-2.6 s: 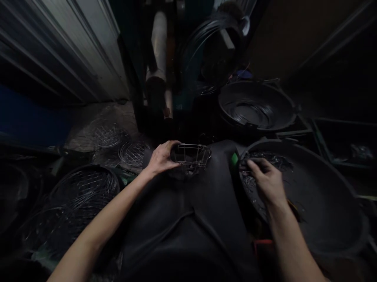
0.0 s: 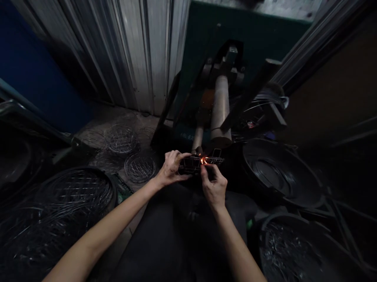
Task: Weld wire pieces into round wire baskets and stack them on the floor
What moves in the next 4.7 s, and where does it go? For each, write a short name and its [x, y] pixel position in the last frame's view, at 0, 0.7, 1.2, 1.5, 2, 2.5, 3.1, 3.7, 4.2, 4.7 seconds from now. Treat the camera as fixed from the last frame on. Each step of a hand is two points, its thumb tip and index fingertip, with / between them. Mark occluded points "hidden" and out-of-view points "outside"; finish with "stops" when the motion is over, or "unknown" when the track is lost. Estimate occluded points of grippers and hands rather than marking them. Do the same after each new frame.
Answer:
round wire basket: [198, 164] [212, 203] [207, 203] [215, 191] [203, 183] [198, 171] [196, 165] [200, 180] [205, 201] [208, 186]
small bent wire piece: hidden hidden hidden [271, 233] [210, 180] [203, 167] [202, 160] hidden hidden hidden
left hand: [191, 174]/[190, 154] [207, 222]/[213, 185] [193, 203]/[192, 181] [203, 195]/[205, 173] [194, 190]/[199, 171] [191, 181]/[194, 162] [190, 172]/[194, 155] [194, 185]/[197, 166] [186, 202]/[187, 174] [190, 191]/[197, 170]
right hand: [202, 167]/[201, 168] [266, 255]/[272, 255] [288, 258]/[294, 260] [285, 228]/[283, 229] [210, 180]/[209, 184] [202, 169]/[202, 172] [202, 161]/[202, 164] [265, 212]/[264, 211] [271, 265]/[269, 266] [288, 252]/[286, 252]

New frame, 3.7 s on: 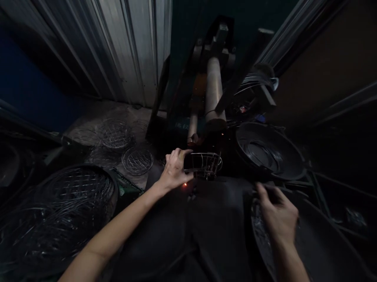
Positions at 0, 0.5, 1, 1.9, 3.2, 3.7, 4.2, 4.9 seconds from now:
round wire basket: [197, 164] [203, 183] [204, 169] [194, 160] [190, 152] [193, 150] [204, 188] [207, 183]
small bent wire piece: hidden hidden hidden [200, 156] [196, 148] [198, 147] hidden hidden
left hand: [191, 170]/[193, 152] [185, 187]/[184, 161] [188, 175]/[193, 156] [185, 167]/[191, 150] [183, 159]/[188, 142] [183, 157]/[188, 142] [198, 189]/[209, 171] [190, 189]/[189, 161]
right hand: [254, 186]/[254, 186] [259, 230]/[258, 230] [273, 217]/[272, 217] [200, 157]/[199, 161] [197, 147]/[197, 151] [198, 148]/[197, 147] [259, 225]/[265, 232] [261, 204]/[257, 204]

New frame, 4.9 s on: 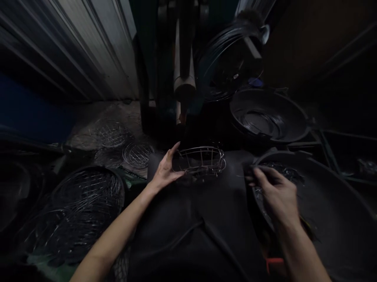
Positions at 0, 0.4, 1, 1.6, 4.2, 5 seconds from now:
round wire basket: [198, 161] [186, 147] [178, 144] [178, 138] [194, 150] [180, 143]
small bent wire piece: [245, 175] [193, 143] [185, 140] [182, 132] hidden hidden
small bent wire piece: hidden hidden hidden hidden [267, 173] [187, 138]
left hand: [183, 170]/[177, 144] [178, 158]/[183, 139] [172, 152]/[176, 135] [172, 147]/[173, 128] [182, 159]/[184, 140] [171, 151]/[178, 136]
right hand: [253, 171]/[251, 171] [193, 143]/[194, 148] [183, 140]/[186, 142] [181, 132]/[184, 135] [269, 172]/[267, 172] [186, 138]/[188, 142]

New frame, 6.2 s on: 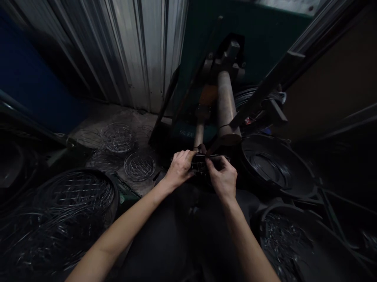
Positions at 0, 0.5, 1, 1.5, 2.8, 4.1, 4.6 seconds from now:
round wire basket: [201, 164] [204, 169] [209, 201] [211, 194] [200, 165] [209, 204] [208, 197]
small bent wire piece: hidden hidden hidden [288, 254] [207, 161] hidden hidden
left hand: [194, 169]/[197, 155] [195, 174]/[197, 160] [193, 205]/[195, 173] [194, 195]/[199, 175] [193, 172]/[196, 155] [195, 209]/[195, 171] [195, 200]/[197, 175]
right hand: [207, 158]/[207, 160] [244, 189]/[245, 186] [261, 248]/[263, 254] [285, 248]/[289, 253] [208, 160]/[208, 162] [266, 246]/[266, 247] [279, 252]/[284, 253]

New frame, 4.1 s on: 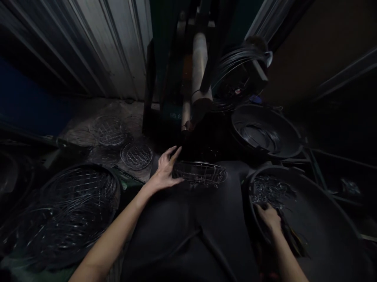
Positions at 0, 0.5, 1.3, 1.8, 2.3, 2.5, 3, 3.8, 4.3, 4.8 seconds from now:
round wire basket: [199, 174] [199, 169] [209, 167] [192, 153] [187, 149] [187, 147] [187, 142] [186, 139] [192, 165] [197, 178]
small bent wire piece: hidden hidden [275, 196] [212, 163] [197, 147] [195, 142] [192, 137] [192, 135] hidden hidden
left hand: [188, 181]/[183, 148] [187, 173]/[186, 151] [191, 172]/[200, 153] [185, 161]/[190, 144] [181, 156]/[186, 139] [181, 155]/[186, 139] [181, 150]/[184, 134] [180, 146]/[185, 130] [195, 165]/[201, 155] [192, 190]/[187, 157]
right hand: [257, 202]/[257, 204] [268, 205]/[272, 205] [276, 199]/[277, 200] [213, 162]/[213, 164] [197, 148]/[198, 151] [195, 142]/[195, 145] [191, 137]/[192, 141] [191, 133]/[191, 135] [263, 189]/[266, 193] unknown

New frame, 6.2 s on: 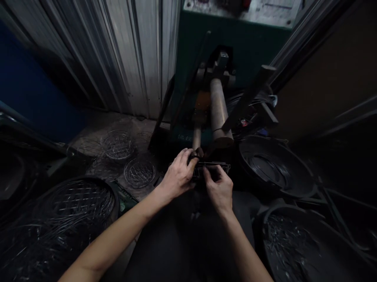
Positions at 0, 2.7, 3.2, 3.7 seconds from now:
round wire basket: [203, 170] [203, 227] stops
thin wire ring: hidden [16, 275] [13, 274] [107, 255]
left hand: [192, 181]/[199, 159] [80, 239]/[72, 233] [46, 261]/[44, 255] [98, 216]/[96, 213]

